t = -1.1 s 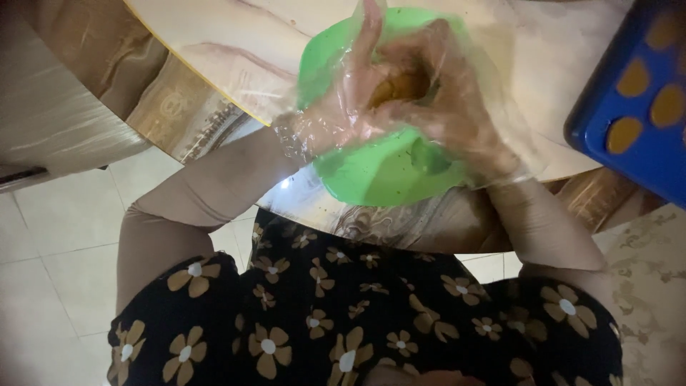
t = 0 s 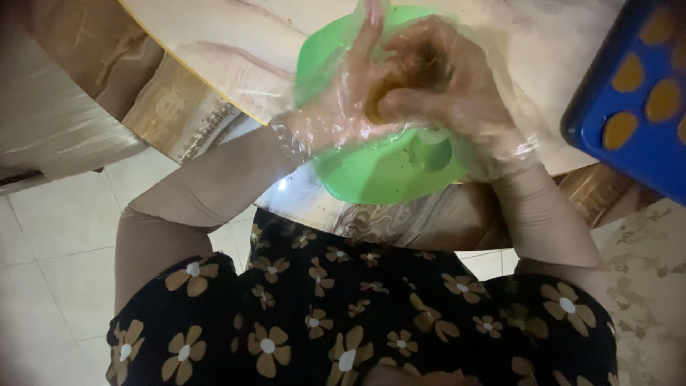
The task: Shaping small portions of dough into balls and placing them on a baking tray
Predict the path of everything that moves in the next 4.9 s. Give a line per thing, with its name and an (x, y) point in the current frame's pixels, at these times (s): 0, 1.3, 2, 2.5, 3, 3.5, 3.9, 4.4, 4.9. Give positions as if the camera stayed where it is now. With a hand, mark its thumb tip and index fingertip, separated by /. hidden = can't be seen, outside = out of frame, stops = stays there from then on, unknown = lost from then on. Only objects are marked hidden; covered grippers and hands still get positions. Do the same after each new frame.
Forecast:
brown dough portion: (388, 96) (402, 100) (373, 84) (359, 77) (362, 77) (365, 78) (351, 73) (360, 74) (350, 65)
left hand: (369, 5)/(438, 56) (383, 10)/(464, 70) (367, 45)/outside outside outside outside/(405, 7) (310, 52)/(362, 46) outside outside
right hand: (385, 102)/(390, 50) (469, 117)/(414, 113) (382, 100)/(390, 53) (368, 93)/(361, 70) (335, 141)/(340, 74) (419, 108)/(424, 65) (361, 134)/(358, 57) (399, 85)/(409, 85) (357, 87)/(381, 33)

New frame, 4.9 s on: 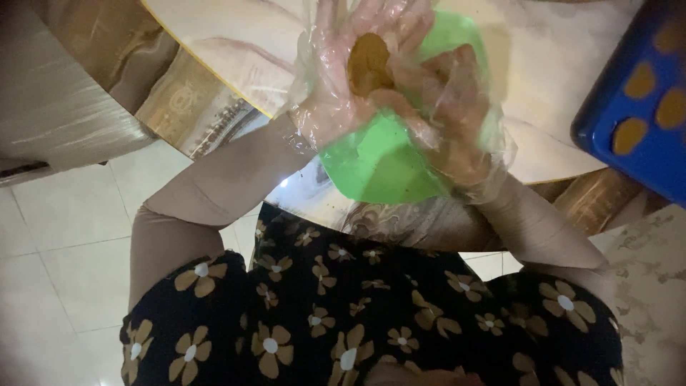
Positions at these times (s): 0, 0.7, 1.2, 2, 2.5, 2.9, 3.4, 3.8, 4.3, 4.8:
brown dough portion: (369, 65) (371, 68) (368, 70) (369, 67) (368, 67) (373, 69) (384, 88) (396, 97) (417, 84) (420, 67)
left hand: outside outside outside outside outside outside/(422, 60) outside/(457, 9) (382, 2)/(446, 19) (380, 0)/(452, 15) outside/(466, 33)
right hand: (375, 88)/(401, 34) (426, 46)/(414, 50) (369, 73)/(367, 69) (371, 99)/(379, 53) (379, 128)/(383, 66) (371, 135)/(376, 68) (357, 120)/(376, 59) (379, 107)/(385, 94) (416, 71)/(417, 86) (426, 58)/(408, 45)

